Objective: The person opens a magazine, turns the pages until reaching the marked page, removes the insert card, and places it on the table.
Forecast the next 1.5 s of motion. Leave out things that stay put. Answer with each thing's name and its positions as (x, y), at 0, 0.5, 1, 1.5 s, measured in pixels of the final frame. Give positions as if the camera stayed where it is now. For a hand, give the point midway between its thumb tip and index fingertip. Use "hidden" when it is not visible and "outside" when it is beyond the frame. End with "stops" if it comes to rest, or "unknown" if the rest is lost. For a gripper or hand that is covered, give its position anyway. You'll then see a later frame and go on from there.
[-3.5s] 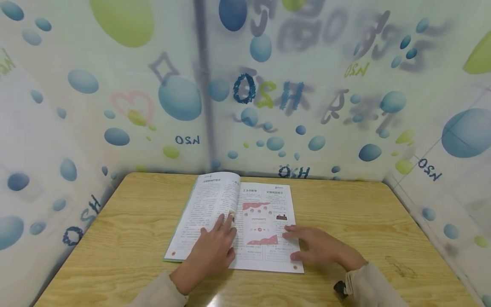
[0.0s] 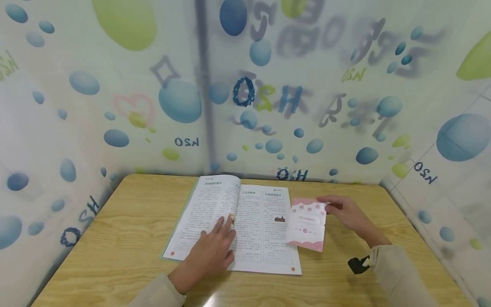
pink and white insert card: (307, 223) (320, 232) stops
right hand: (317, 204) (328, 212) (324, 217) (320, 218)

